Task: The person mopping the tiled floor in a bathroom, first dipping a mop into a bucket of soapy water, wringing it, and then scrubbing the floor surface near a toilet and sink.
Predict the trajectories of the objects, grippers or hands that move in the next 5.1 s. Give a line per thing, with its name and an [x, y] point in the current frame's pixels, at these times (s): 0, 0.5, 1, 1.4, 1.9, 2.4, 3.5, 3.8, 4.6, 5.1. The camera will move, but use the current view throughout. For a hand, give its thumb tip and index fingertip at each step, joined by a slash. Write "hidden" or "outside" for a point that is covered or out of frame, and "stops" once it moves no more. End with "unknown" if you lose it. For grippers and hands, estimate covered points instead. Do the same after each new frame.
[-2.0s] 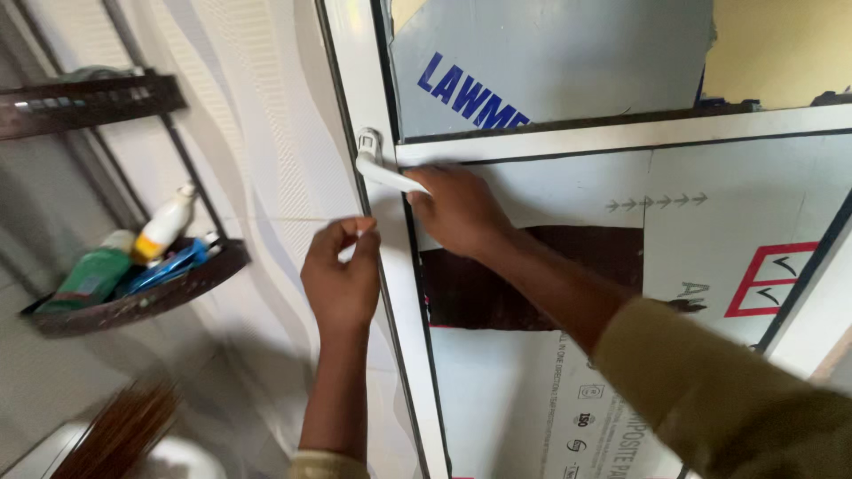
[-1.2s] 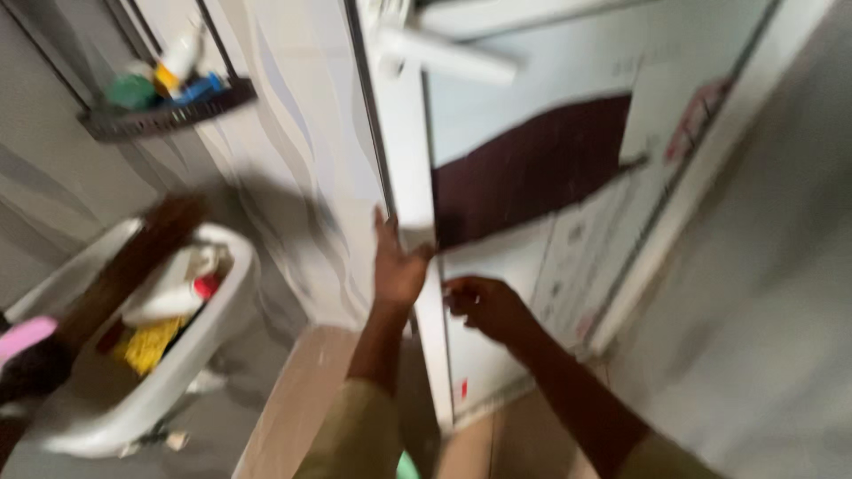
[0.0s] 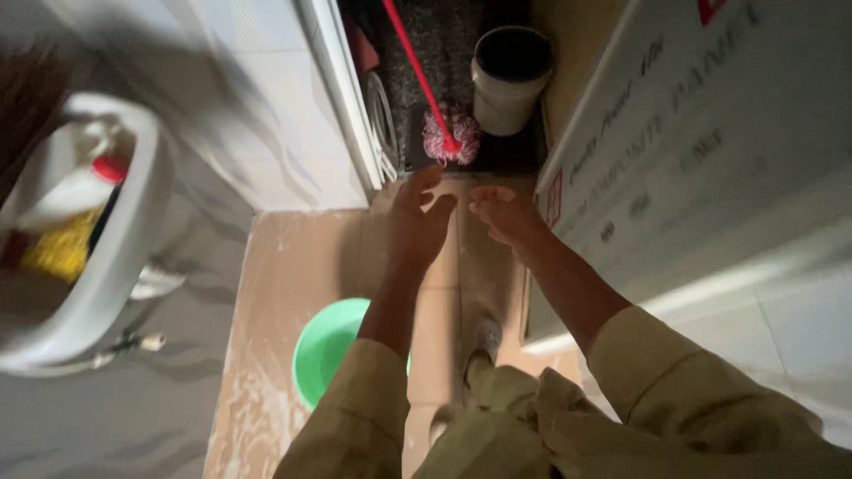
red-handled string mop: [417, 69] [417, 69] [417, 69] [379, 52] [345, 83] [315, 63] [306, 305] [264, 340] [230, 311] [274, 312]
left hand: [451, 197]/[437, 167] [420, 91]/[412, 72] [390, 4]/outside outside outside outside [355, 222]/[342, 241] [255, 219]/[221, 257] [269, 264]/[247, 281] [283, 304]/[276, 321]
right hand: [472, 203]/[474, 197] [450, 106]/[449, 104] [401, 26]/[400, 32] [379, 14]/[381, 15] [349, 20]/[351, 23] outside [376, 206]/[375, 201] [221, 121]/[245, 147] [217, 249]/[255, 255] [207, 269]/[227, 266]

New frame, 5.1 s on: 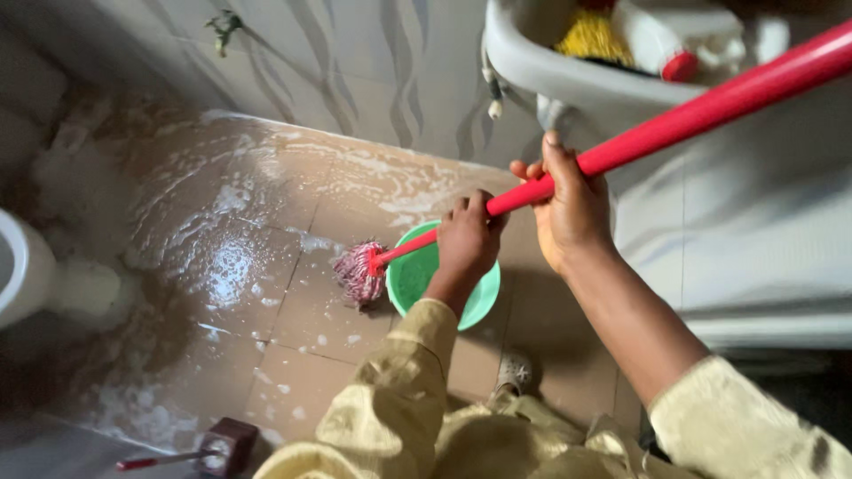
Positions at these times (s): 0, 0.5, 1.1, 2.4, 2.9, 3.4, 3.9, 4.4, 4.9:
red-handled string mop: [499, 206] [569, 185] [667, 239] [563, 226] [562, 243] [604, 244] [581, 276] [474, 193] [362, 233]
left hand: [504, 210]/[488, 203] [572, 196]/[558, 180] [656, 251]/[632, 236] [569, 242]/[545, 206] [565, 255]/[541, 223] [582, 250]/[577, 239] [566, 282]/[551, 253] [484, 203]/[477, 188] [391, 235]/[381, 229]
right hand: [551, 138]/[552, 157] [703, 92]/[666, 112] [823, 136]/[772, 165] [659, 114]/[655, 157] [581, 197]/[577, 221] [839, 97]/[792, 142] [606, 252]/[595, 258] [465, 214]/[469, 179] [470, 249]/[472, 248]

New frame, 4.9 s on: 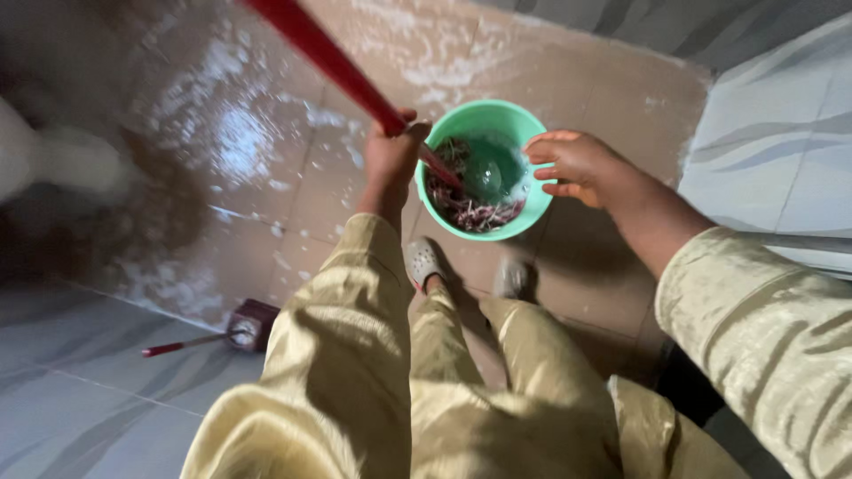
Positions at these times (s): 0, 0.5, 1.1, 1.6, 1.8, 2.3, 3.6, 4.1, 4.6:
red-handled string mop: [386, 120] [390, 167] [381, 186] [385, 52] outside outside outside outside outside
green plastic bucket: [486, 170] [486, 170] [486, 170] [486, 170] [486, 170] [486, 170] [486, 170] [486, 170] [429, 162]
clear plastic container: [490, 173] [488, 177] [507, 167] [528, 116] [552, 82] [645, 8] outside stops
left hand: [424, 124]/[411, 114] [433, 169]/[424, 165] [430, 172]/[421, 165] [435, 68]/[419, 52] [464, 20]/[448, 8] outside outside outside outside
right hand: [528, 150]/[528, 148] [483, 192]/[475, 164] [497, 175]/[516, 140] [499, 119]/[540, 56] [513, 81]/[572, 5] outside unknown

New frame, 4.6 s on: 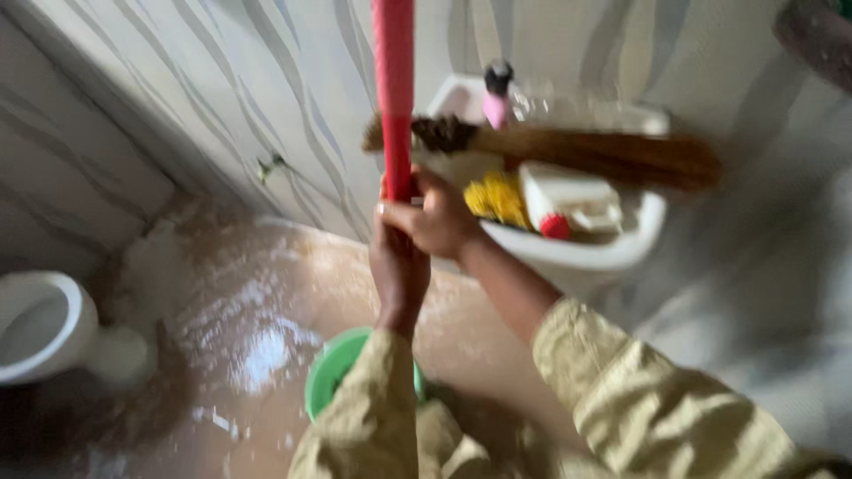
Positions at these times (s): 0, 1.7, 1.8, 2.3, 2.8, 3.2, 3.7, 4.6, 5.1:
red-handled string mop: [398, 200] [101, 277] [57, 267] [104, 286] [144, 235] [188, 245] [162, 242] [135, 216] [175, 214]
green plastic bucket: [353, 377] [242, 355] stops
left hand: [419, 217]/[405, 193] [109, 271]/[112, 274] [52, 231]/[47, 236] [125, 277]/[114, 281] [106, 179]/[94, 181] [165, 238]/[161, 237] [77, 184]/[86, 179] [200, 262]/[196, 249] [181, 216]/[202, 204]
right hand: [380, 200]/[387, 177] [165, 304]/[193, 262] [175, 308]/[205, 272] [168, 316]/[179, 285] [172, 273]/[174, 262] [217, 315]/[228, 292] [198, 281]/[216, 282] [7, 155]/[41, 145] [141, 206]/[162, 203]

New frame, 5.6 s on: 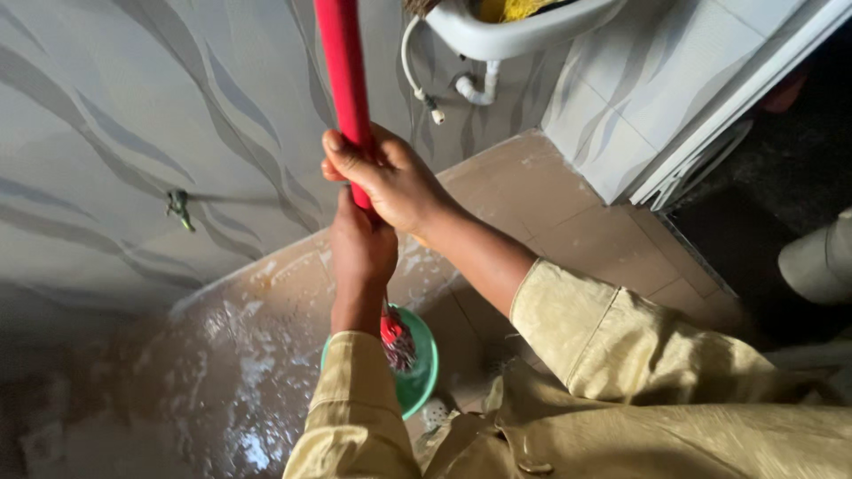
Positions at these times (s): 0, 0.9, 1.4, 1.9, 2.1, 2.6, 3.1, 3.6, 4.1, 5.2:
red-handled string mop: [362, 186] [613, 83] [683, 159] [682, 212] [660, 231] [635, 256] [567, 309] [451, 267] [439, 248] [466, 209]
left hand: [383, 203]/[366, 187] [620, 89]/[593, 88] [640, 192]/[638, 160] [669, 227]/[657, 212] [648, 239]/[639, 225] [610, 256]/[601, 242] [536, 283]/[528, 263] [437, 240]/[447, 253] [424, 277]/[426, 263] [425, 254]/[433, 213]
right hand: [329, 140]/[326, 150] outside [657, 139]/[667, 128] [703, 206]/[704, 206] [681, 217]/[681, 221] [635, 239]/[617, 230] [538, 282]/[527, 296] [455, 245]/[449, 246] [452, 222]/[451, 225] [466, 208]/[490, 208]

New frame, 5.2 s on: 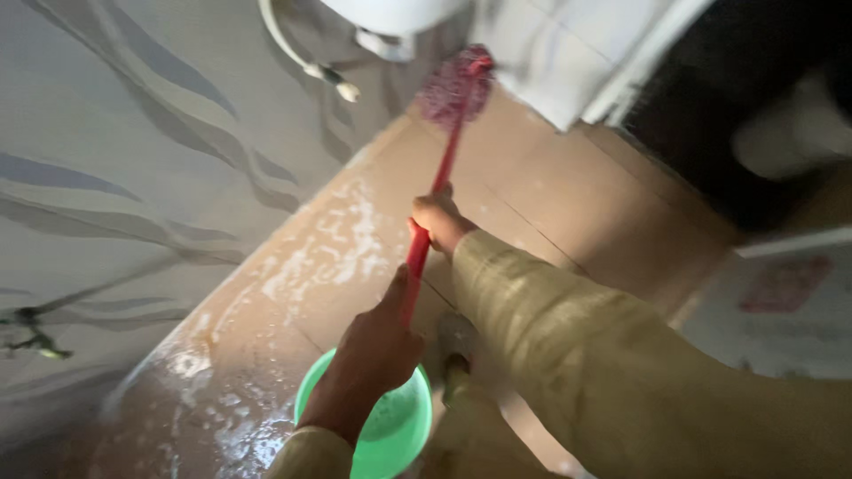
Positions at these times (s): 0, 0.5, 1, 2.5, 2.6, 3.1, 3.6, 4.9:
red-handled string mop: [429, 220] [331, 382] [368, 316] [283, 395] [320, 373] [459, 390] [400, 409] [518, 432]
left hand: [408, 337]/[397, 264] outside [331, 446]/[333, 371] outside outside outside outside outside
right hand: [422, 202]/[448, 189] [319, 355]/[334, 340] [353, 299]/[373, 291] [287, 357]/[304, 338] [330, 323]/[337, 320] [455, 347]/[460, 347] [374, 384]/[401, 373] [500, 442]/[513, 436]

